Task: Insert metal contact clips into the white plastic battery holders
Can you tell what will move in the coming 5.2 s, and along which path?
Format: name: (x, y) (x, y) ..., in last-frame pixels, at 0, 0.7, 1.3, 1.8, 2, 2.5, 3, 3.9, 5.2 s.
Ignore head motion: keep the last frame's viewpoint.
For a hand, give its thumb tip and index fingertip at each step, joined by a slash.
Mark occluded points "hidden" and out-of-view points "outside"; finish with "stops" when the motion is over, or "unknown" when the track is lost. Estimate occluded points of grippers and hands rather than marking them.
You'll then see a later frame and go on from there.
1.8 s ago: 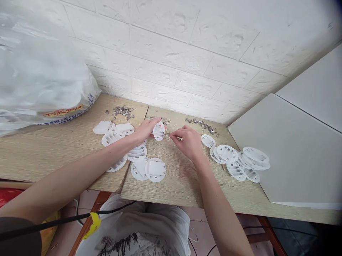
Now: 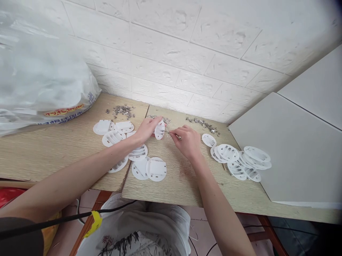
left hand: (164, 116)/(168, 127) (165, 118)/(166, 129) (163, 116)/(166, 126) (163, 117)/(166, 126) (163, 117)/(166, 127) (165, 118)/(164, 129) (167, 119)/(165, 130) (169, 124)/(162, 134) (163, 116)/(163, 125)

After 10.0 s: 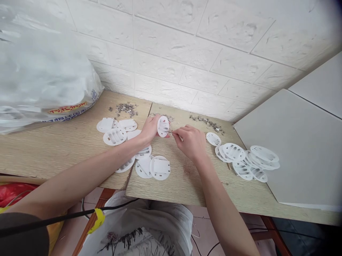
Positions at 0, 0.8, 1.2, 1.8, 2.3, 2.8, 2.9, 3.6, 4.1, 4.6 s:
left hand: (164, 116)/(167, 122) (163, 117)/(167, 122) (162, 118)/(165, 124) (164, 119)/(166, 129) (168, 121)/(167, 129) (165, 126)/(168, 127) (164, 127)/(168, 128) (164, 135)/(167, 127) (165, 135)/(166, 126) (163, 134)/(168, 130)
right hand: (176, 133)/(173, 138) (176, 133)/(174, 136) (176, 134)/(173, 140) (174, 136)/(171, 139) (170, 136)/(166, 137) (173, 135)/(168, 137) (173, 135)/(168, 137) (174, 134)/(170, 138) (174, 135)/(170, 137) (173, 132)/(169, 132)

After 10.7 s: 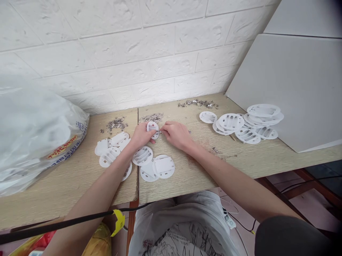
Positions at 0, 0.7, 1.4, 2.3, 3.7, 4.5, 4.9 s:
slim metal hand tool: (161, 130) (161, 131) (161, 131) (162, 127) (174, 121) stops
left hand: (155, 133)/(156, 131) (156, 132)/(157, 131) (155, 125)/(154, 131) (155, 129)/(156, 129) stops
right hand: (164, 130)/(162, 132) (164, 131)/(162, 134) (162, 131)/(160, 133) (165, 128)/(160, 128) (163, 133)/(166, 136) stops

